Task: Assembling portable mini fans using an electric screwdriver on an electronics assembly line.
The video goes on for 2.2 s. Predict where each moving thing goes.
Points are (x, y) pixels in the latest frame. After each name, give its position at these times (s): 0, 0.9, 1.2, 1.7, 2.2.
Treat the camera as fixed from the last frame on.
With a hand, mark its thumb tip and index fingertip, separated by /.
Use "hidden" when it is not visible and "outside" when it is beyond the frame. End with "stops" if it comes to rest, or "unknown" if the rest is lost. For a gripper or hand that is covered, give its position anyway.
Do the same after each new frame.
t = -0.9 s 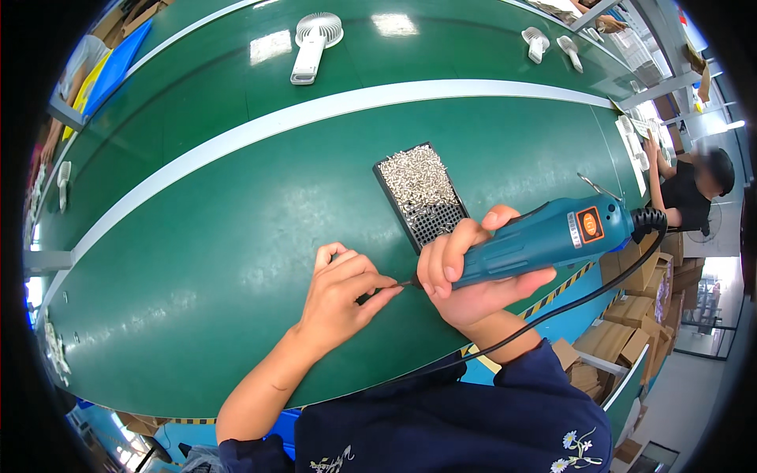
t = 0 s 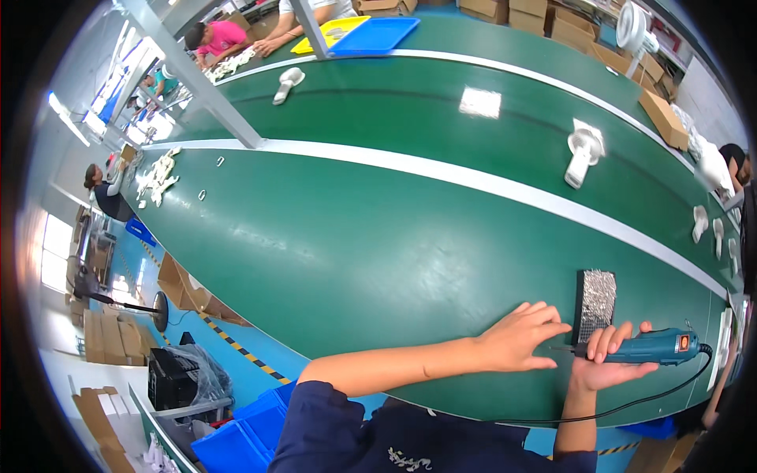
teal electric screwdriver: (642, 348) (589, 295) (585, 302) (611, 286) (651, 364)
white handheld mini fan: (287, 84) (287, 84) (293, 83) (401, 143) (532, 289)
left hand: (553, 357)/(560, 334) (281, 116)/(272, 103) (284, 115)/(277, 111) (375, 199)/(367, 190) (514, 357)/(524, 330)
right hand: (657, 362)/(646, 317) (609, 304)/(564, 293) (601, 311)/(558, 299) (626, 297)/(594, 265) (649, 407)/(638, 326)

